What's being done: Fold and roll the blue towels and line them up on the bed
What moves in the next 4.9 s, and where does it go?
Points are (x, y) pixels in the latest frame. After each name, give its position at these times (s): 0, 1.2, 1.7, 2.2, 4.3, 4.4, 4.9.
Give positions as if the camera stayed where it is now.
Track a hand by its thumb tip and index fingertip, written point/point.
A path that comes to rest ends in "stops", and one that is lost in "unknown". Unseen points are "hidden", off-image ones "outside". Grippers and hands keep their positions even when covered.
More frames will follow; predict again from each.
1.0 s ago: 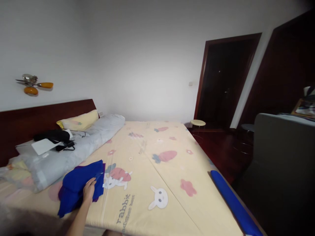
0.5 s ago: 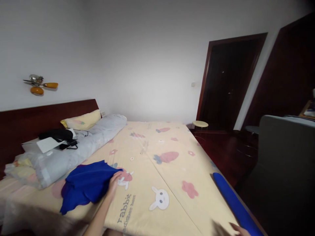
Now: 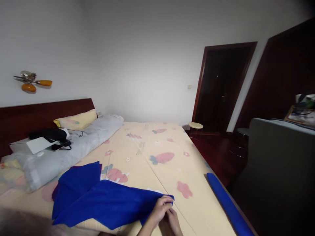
blue towel: (116, 204) (164, 211) (158, 207) (154, 199) (159, 204) stops
left hand: (169, 204)/(173, 201) (126, 193)/(120, 198) (117, 179)/(115, 180) (119, 172)/(118, 171) (102, 210)/(102, 203) (110, 207)/(111, 198) (148, 224)/(153, 206)
right hand: (163, 206)/(161, 206) (216, 221)/(215, 224) (217, 204)/(216, 205) (208, 187)/(207, 188) unknown

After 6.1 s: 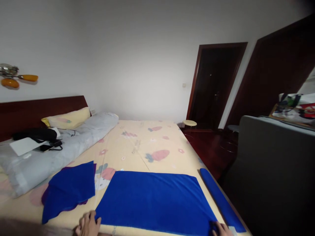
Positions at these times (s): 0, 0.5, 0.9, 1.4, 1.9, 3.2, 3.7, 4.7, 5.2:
left hand: (96, 218)/(96, 212) (151, 210)/(153, 195) (102, 210)/(102, 201) (149, 207)/(152, 192) (110, 201)/(110, 192) (146, 195)/(149, 185) (116, 187)/(117, 180) (123, 178)/(120, 172) (141, 180)/(140, 173)

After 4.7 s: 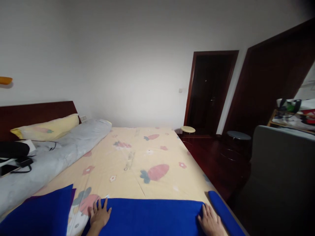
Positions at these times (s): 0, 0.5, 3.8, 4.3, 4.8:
blue towel: (153, 218) (153, 218) (149, 216) (149, 209) (151, 220)
left hand: (110, 209)/(108, 198) (134, 212)/(133, 200) (149, 203)/(151, 200) (150, 200)/(151, 199) (139, 167)/(137, 171)
right hand: (198, 215)/(200, 205) (167, 214)/(167, 202) unknown

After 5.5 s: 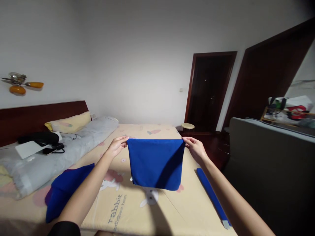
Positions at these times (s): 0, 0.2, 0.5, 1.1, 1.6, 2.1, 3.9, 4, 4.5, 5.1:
blue towel: (156, 163) (156, 160) (154, 159) (152, 170) (150, 166) (153, 170) (155, 198) stops
left hand: (130, 138)/(129, 139) (130, 139)/(129, 138) (128, 140)/(127, 138) (126, 148)/(125, 148) (130, 142)/(129, 145) (135, 182)/(133, 182) (139, 211)/(141, 218) (135, 211)/(137, 218) (145, 214)/(148, 203) (129, 221)/(133, 214)
right hand: (183, 138)/(182, 139) (182, 138)/(180, 137) (181, 140)/(181, 139) (179, 147)/(182, 148) (168, 142)/(171, 145) (175, 179)/(176, 181) (166, 217)/(166, 221) (173, 219)/(173, 223) (164, 213)/(159, 210) (177, 223)/(174, 211)

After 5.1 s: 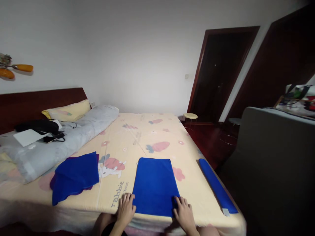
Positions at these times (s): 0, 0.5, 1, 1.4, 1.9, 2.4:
left hand: (132, 206)/(135, 199) (151, 199)/(155, 188) (134, 200)/(137, 189) (152, 192)/(153, 177) (137, 192)/(140, 181) (148, 183)/(151, 173)
right hand: (177, 208)/(174, 197) (160, 198)/(154, 187) (177, 201)/(175, 190) (158, 193)/(153, 180) (174, 193)/(173, 184) (164, 184)/(160, 175)

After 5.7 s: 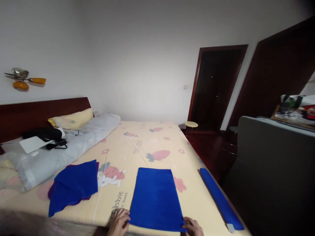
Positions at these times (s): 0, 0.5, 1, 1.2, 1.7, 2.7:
left hand: (125, 224)/(131, 223) (131, 213)/(131, 215) (129, 211)/(131, 212) (130, 213)/(133, 212) (142, 222)/(146, 211) (140, 217)/(144, 214)

